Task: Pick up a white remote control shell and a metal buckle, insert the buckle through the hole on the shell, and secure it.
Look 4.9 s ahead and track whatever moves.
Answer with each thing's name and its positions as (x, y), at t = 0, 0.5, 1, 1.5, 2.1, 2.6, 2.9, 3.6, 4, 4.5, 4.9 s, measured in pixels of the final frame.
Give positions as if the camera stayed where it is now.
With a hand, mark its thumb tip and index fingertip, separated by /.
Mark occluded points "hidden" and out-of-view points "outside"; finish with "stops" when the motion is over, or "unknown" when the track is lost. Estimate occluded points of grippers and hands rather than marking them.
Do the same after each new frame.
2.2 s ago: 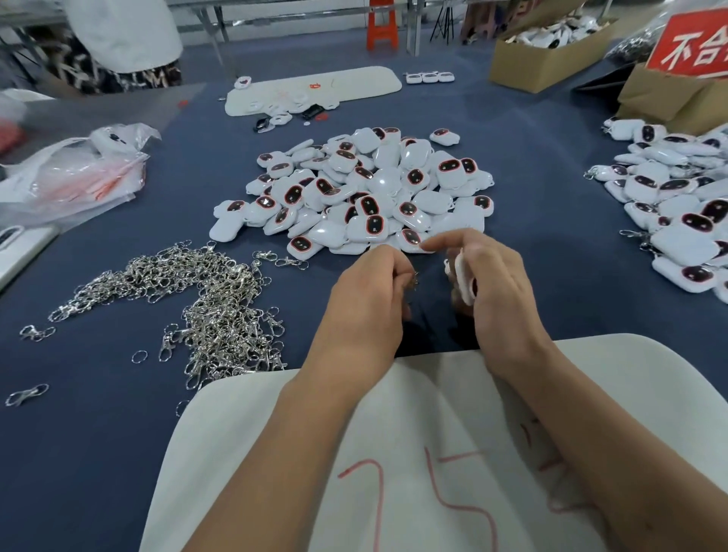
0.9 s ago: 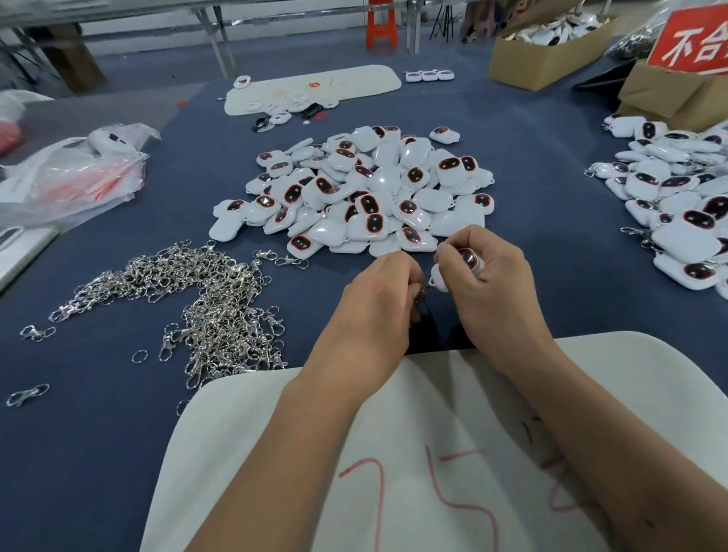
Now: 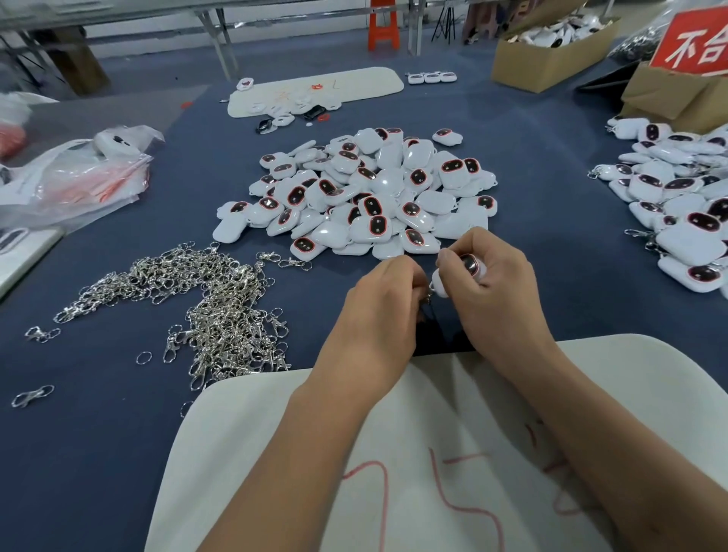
white remote control shell: (457, 273) (468, 268) (449, 260) (439, 263) (442, 249) (434, 257) (436, 257) (434, 254) (435, 252) (437, 256) (433, 258)
metal buckle with ring: (428, 303) (431, 296) (413, 288) (405, 300) (404, 265) (394, 276) (403, 272) (400, 268) (400, 262) (412, 278) (412, 287)
left hand: (408, 286)/(422, 290) (422, 277)/(433, 273) (406, 275)/(409, 274) (392, 286)/(400, 297) (407, 260)/(408, 259) (391, 260)/(393, 256) (392, 270)/(399, 268) (397, 257)/(406, 249) (393, 260)/(394, 255) (396, 275)/(410, 277) (398, 278)/(396, 270)
right hand: (446, 253)/(446, 273) (456, 247)/(461, 270) (427, 251)/(435, 257) (412, 270)/(428, 272) (440, 247)/(426, 237) (423, 264)/(421, 244) (422, 262)/(425, 250) (425, 261)/(421, 237) (423, 260)/(421, 238) (423, 265)/(424, 248) (415, 271)/(420, 251)

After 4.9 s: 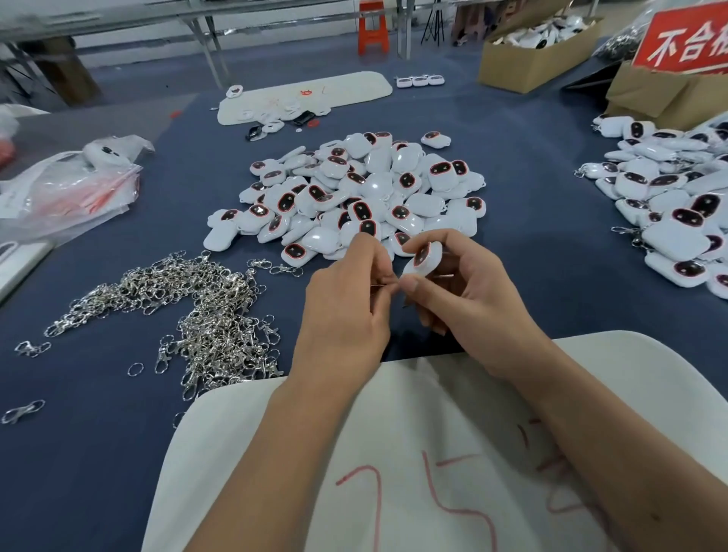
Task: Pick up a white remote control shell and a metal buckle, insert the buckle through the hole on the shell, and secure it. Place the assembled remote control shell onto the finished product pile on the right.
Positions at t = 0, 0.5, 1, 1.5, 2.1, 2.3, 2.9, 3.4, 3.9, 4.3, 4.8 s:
white remote control shell: (423, 261) (432, 255) (429, 258) (467, 237) (615, 226) stops
metal buckle with ring: (402, 291) (399, 265) (391, 278) (440, 253) hidden hidden hidden hidden hidden hidden hidden
white remote control shell: hidden hidden hidden (452, 269) (461, 269) (463, 269) (428, 275) (426, 301) (428, 304) (445, 288) (454, 282)
metal buckle with ring: (372, 319) (372, 319) (372, 319) (372, 319) (372, 319) (368, 322) (357, 328) (357, 307) (378, 280) (400, 280) (402, 287)
left hand: (388, 282)/(385, 275) (393, 275)/(398, 264) (387, 269)/(392, 273) (422, 249)/(426, 247) (498, 208)/(519, 200) (433, 224)/(446, 219) (380, 327)/(369, 323) (359, 285)/(352, 302) (378, 279)/(381, 272) (381, 276)/(380, 277) (394, 287)/(399, 286)
right hand: (404, 275)/(408, 255) (425, 267)/(410, 239) (416, 270)/(409, 247) (474, 238)/(479, 224) (538, 237)/(570, 183) (450, 266)/(460, 250) (421, 286)/(417, 267) (389, 299)/(398, 292) (385, 295)/(379, 311) (399, 284)/(394, 291) (413, 279)/(403, 278)

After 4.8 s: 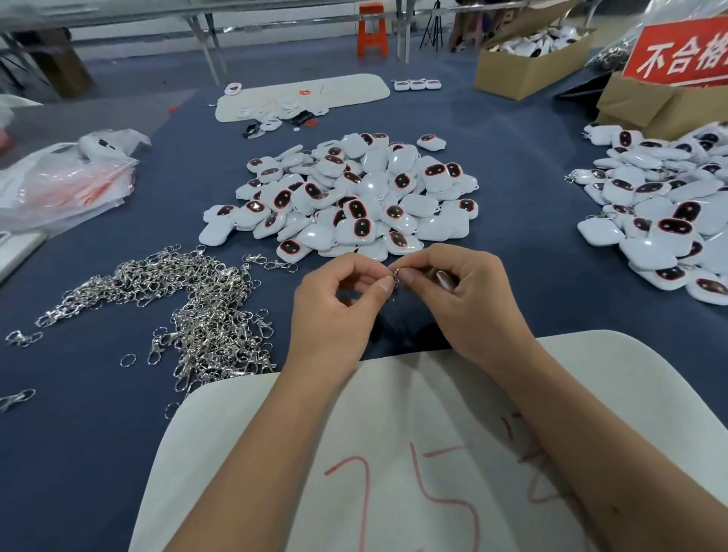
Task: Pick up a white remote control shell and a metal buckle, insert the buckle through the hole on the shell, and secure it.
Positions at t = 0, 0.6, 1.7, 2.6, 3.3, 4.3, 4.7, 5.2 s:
metal buckle with ring: (395, 283) (397, 287) (400, 277) (401, 274) (395, 272) (400, 271) stops
right hand: (405, 277)/(396, 275) (404, 279)/(395, 282) (405, 277)/(400, 275) (405, 275)/(401, 281) (411, 266)/(406, 270) (415, 272)/(411, 273) (413, 271)/(412, 275) (416, 262)/(411, 266)

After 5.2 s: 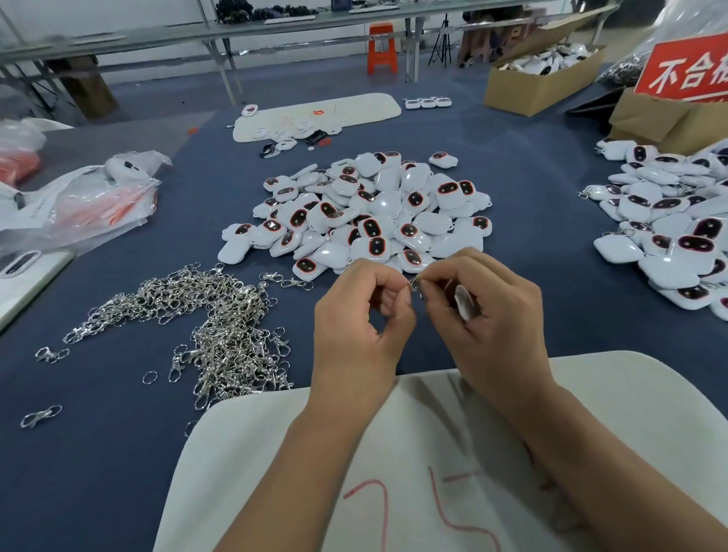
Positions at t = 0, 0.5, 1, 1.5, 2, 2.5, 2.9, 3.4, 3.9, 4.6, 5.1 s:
white remote control shell: (465, 303) (459, 309) (460, 309) (451, 316) hidden hidden hidden hidden hidden hidden hidden
metal buckle with ring: (414, 288) (409, 298) (417, 298) (405, 297) (414, 307) (420, 313) (417, 311) (415, 307) (418, 313) (415, 300) (420, 302)
left hand: (400, 296)/(405, 298) (407, 289)/(415, 292) (410, 293)/(414, 297) (398, 286)/(406, 296) (410, 287)/(411, 297) (413, 296)/(419, 297) (410, 298)/(416, 303) (409, 296)/(414, 301) (417, 299)/(416, 303) (403, 294)/(416, 299) (407, 297)/(418, 294)
right hand: (432, 282)/(427, 286) (428, 280)/(421, 291) (425, 284)/(424, 291) (410, 296)/(415, 303) (420, 291)/(414, 302) (425, 288)/(415, 305) (423, 293)/(415, 305) (422, 293)/(416, 298) (421, 290)/(417, 309) (421, 289)/(418, 299) (424, 287)/(420, 299)

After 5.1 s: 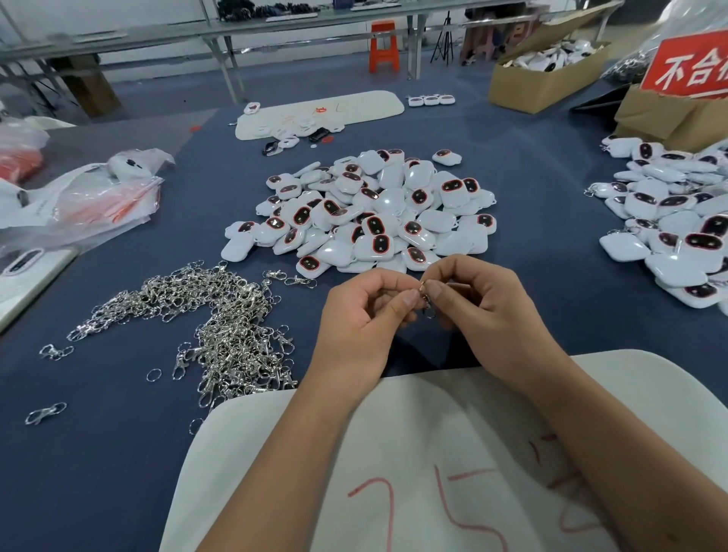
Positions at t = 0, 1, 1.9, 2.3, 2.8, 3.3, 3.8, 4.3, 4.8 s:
white remote control shell: hidden hidden (472, 256) (458, 273) (462, 292) stops
metal buckle with ring: (424, 299) (425, 305) (425, 303) (429, 312) (434, 311) (431, 308) (439, 324) (433, 326) (431, 321)
left hand: (411, 295)/(423, 292) (408, 288)/(420, 292) (412, 297)/(418, 304) (411, 318)/(421, 313) (416, 320)/(427, 317) (414, 309)/(423, 311) (421, 312)/(432, 314) (404, 316)/(423, 310) (413, 306)/(423, 313)
right hand: (429, 284)/(425, 297) (426, 289)/(427, 302) (445, 265)/(456, 259) (444, 265)/(446, 261) (452, 285)/(443, 294) (453, 284)/(443, 293) (453, 285)/(438, 296) (449, 284)/(440, 298) (450, 280)/(436, 294)

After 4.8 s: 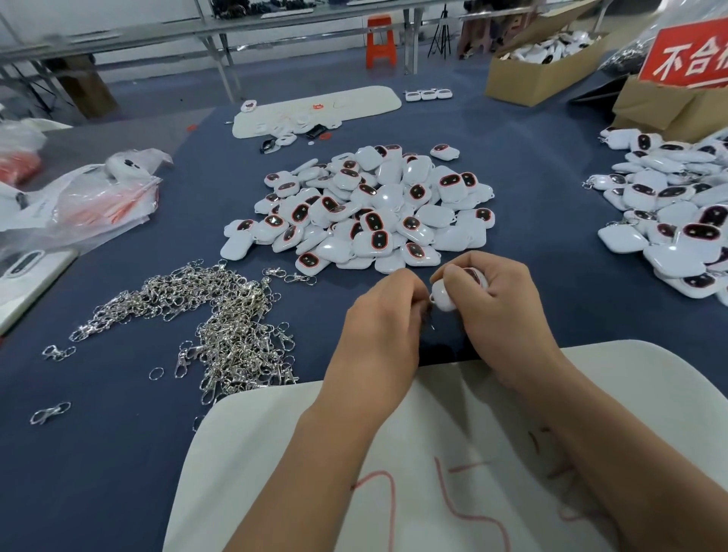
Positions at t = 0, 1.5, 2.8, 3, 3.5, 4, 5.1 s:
white remote control shell: (458, 288) (460, 312) (464, 330) (463, 330) (463, 331) (455, 335) (454, 333)
metal buckle with ring: (430, 315) (408, 303) (422, 299) (420, 299) (419, 296) (417, 305) (415, 295)
left hand: (412, 300)/(422, 307) (393, 287)/(390, 285) (412, 287)/(418, 290) (412, 284)/(418, 288) (406, 276)/(415, 285) (407, 270)/(412, 281) (400, 276)/(409, 290)
right hand: (449, 274)/(435, 289) (447, 278)/(447, 290) (425, 279)/(421, 290) (424, 280)/(424, 292) (426, 279)/(427, 291) (419, 279)/(419, 292) (418, 277)/(421, 289)

